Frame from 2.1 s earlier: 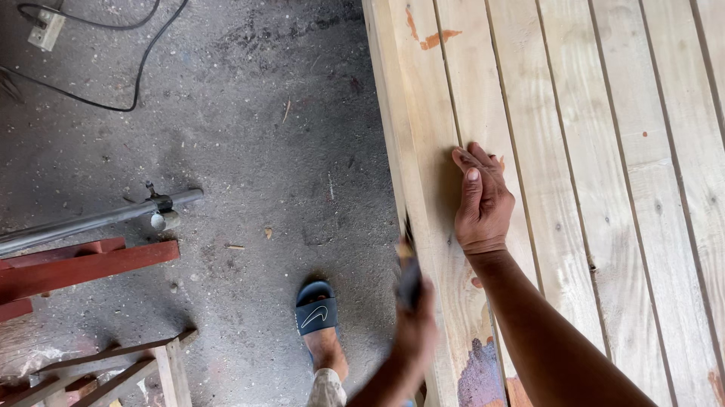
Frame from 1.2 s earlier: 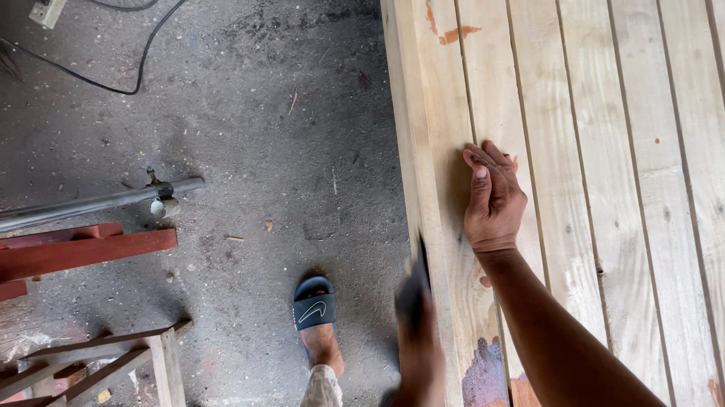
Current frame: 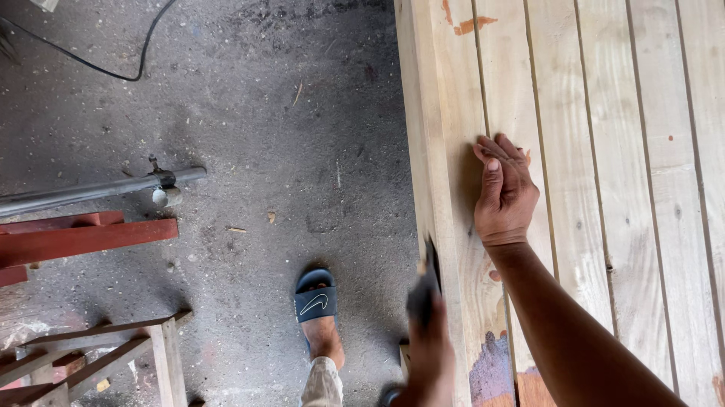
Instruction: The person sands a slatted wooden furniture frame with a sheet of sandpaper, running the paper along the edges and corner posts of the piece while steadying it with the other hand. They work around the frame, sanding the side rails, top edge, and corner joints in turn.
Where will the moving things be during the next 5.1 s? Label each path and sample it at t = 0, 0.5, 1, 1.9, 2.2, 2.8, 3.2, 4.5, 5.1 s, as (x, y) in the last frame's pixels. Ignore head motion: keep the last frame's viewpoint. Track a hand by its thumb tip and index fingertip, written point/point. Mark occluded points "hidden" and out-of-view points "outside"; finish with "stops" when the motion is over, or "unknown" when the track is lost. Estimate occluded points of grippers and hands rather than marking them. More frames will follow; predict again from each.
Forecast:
dark sandpaper sheet wrapped around a small wood block: (425, 289) (432, 360) (432, 371) (434, 382) (406, 191) (399, 115) (405, 127) (438, 9) (437, 124)
left hand: (433, 289)/(430, 272) (444, 342)/(437, 315) (440, 367)/(437, 348) (439, 377)/(429, 347) (411, 197)/(419, 191) (407, 107)/(419, 119) (409, 130)/(411, 130) (456, 30)/outside (454, 145)/(463, 88)
right hand: (493, 157)/(474, 149) (493, 157)/(475, 150) (490, 162)/(473, 156) (489, 162)/(472, 155) (456, 158)/(470, 119) (470, 85)/(510, 50) (479, 78)/(507, 43) (490, 72)/(508, 34) (508, 65)/(511, 44)

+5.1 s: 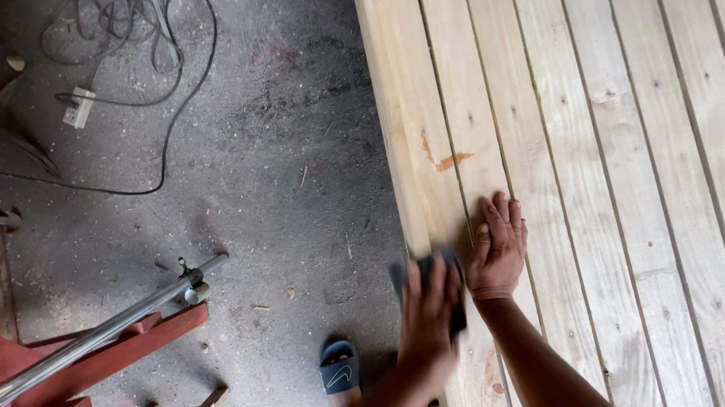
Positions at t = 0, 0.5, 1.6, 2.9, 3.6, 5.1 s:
dark sandpaper sheet wrapped around a small wood block: (428, 278) (439, 302) (408, 146) (381, 91) (374, 36) (375, 142)
left hand: (445, 296)/(447, 247) (464, 315)/(455, 262) (421, 168)/(428, 117) (411, 121)/(422, 84) (404, 75)/(396, 27) (382, 149)/(396, 162)
right hand: (485, 224)/(486, 199) (496, 222)/(488, 202) (479, 117)/(475, 100) (460, 68)/(461, 60) (462, 76)/(461, 66) (456, 88)/(459, 73)

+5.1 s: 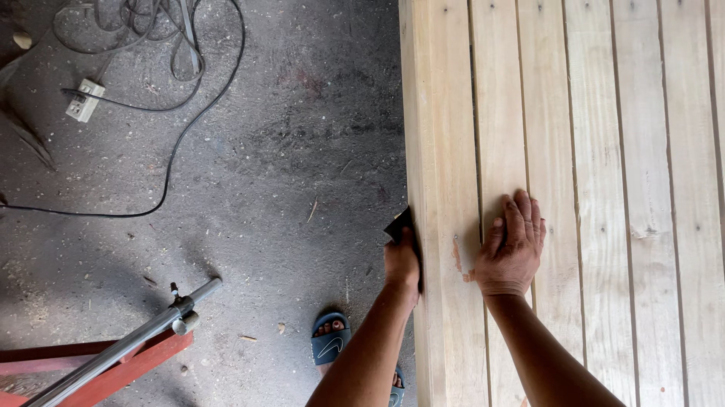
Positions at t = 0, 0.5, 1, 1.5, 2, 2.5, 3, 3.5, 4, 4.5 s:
dark sandpaper sheet wrapped around a small wood block: (400, 226) (402, 231) (408, 233) (413, 271) (411, 309) (412, 319) (406, 253) (402, 230) (399, 270) (401, 291)
left hand: (407, 239)/(417, 248) (409, 238)/(420, 243) (414, 232)/(417, 235) (420, 265)/(416, 252) (419, 305)/(414, 291) (419, 315)/(418, 306) (412, 258)/(410, 255) (409, 240)/(414, 244) (408, 281)/(421, 284) (407, 305)/(430, 313)

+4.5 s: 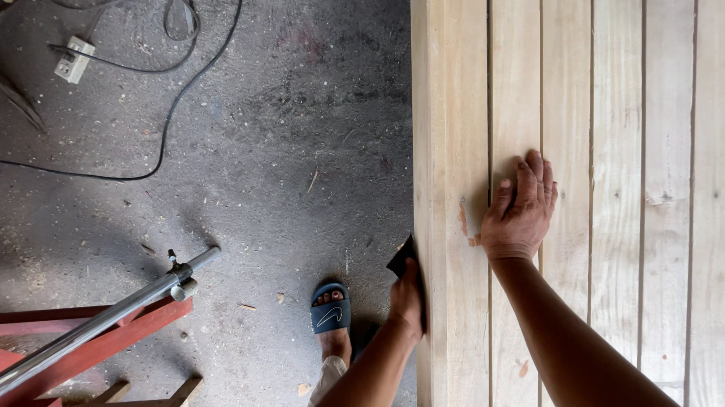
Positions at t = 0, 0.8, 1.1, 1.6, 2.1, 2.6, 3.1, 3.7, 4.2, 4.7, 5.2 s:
dark sandpaper sheet wrapped around a small wood block: (403, 257) (411, 304) (417, 321) (424, 231) (439, 131) (430, 50) (446, 6) outside outside outside outside
left hand: (410, 270)/(432, 280) (414, 309)/(434, 318) (419, 319)/(431, 323) (439, 231)/(427, 209) (445, 164)/(432, 121) (452, 96)/(459, 36) (454, 58)/outside outside outside outside outside
right hand: (510, 179)/(517, 160) (513, 181)/(515, 162) (511, 179)/(514, 160) (511, 178)/(515, 157) (513, 150)/(518, 125) (517, 102)/(523, 78) (521, 95)/(528, 69) (522, 92)/(532, 66) (502, 82)/(539, 51) (504, 82)/(540, 48) outside

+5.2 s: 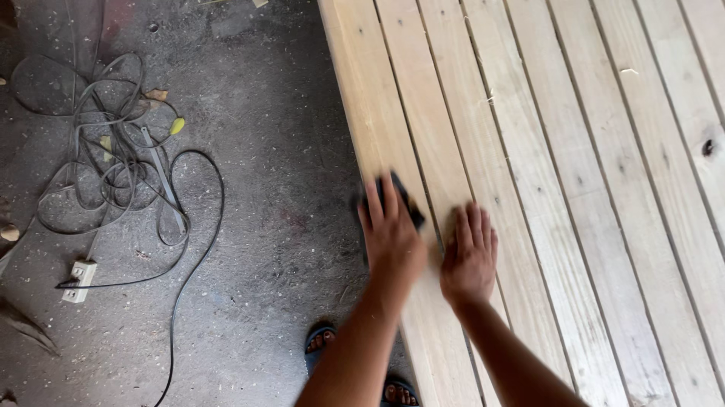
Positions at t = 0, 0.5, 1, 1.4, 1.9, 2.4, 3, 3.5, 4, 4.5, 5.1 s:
dark sandpaper sheet wrapped around a small wood block: (387, 206) (392, 223) (406, 274) (375, 228) (368, 225) (372, 239) (375, 244) (368, 241) (364, 203) (372, 260) (370, 260)
left hand: (407, 236)/(391, 193) (404, 253)/(394, 205) (419, 302)/(410, 249) (381, 232)/(374, 223) (369, 234)/(376, 235) (375, 250)/(393, 257) (375, 244)/(388, 252) (373, 247)/(386, 257) (364, 212)/(378, 218) (367, 251)/(384, 253) (366, 256)/(396, 254)
right hand: (455, 240)/(465, 211) (450, 215)/(458, 188) (449, 215)/(457, 189) (447, 217)/(456, 190) stops

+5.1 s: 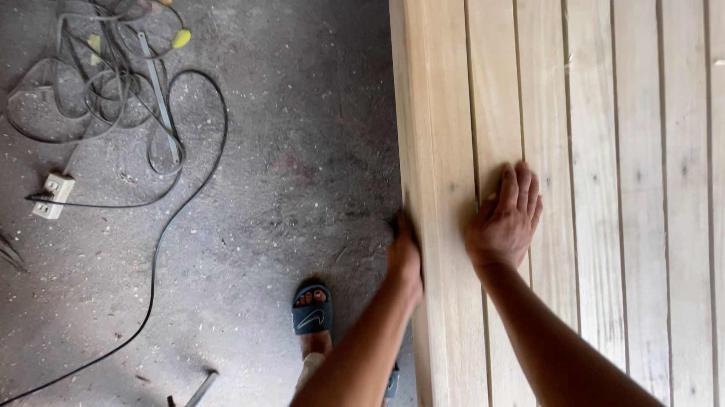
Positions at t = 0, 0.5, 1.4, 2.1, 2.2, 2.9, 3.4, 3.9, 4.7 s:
dark sandpaper sheet wrapped around a small wood block: (399, 224) (400, 316) (402, 358) (414, 355) (412, 338) (400, 222) (399, 139) (398, 97) (392, 18)
left hand: (398, 218)/(426, 222) (406, 312)/(422, 314) (407, 356)/(431, 360) (415, 345)/(419, 336) (411, 331)/(419, 326) (407, 223)/(425, 229) (404, 137)/(398, 128) (404, 88)/(404, 96) (398, 9)/(413, 36)
right hand: (496, 193)/(511, 164) (494, 201)/(509, 171) (488, 210)/(503, 180) (486, 208)/(500, 179) (484, 208)/(499, 178) (454, 165)/(492, 131) (449, 98)/(495, 70) (454, 94)/(498, 65) (457, 86)/(500, 55)

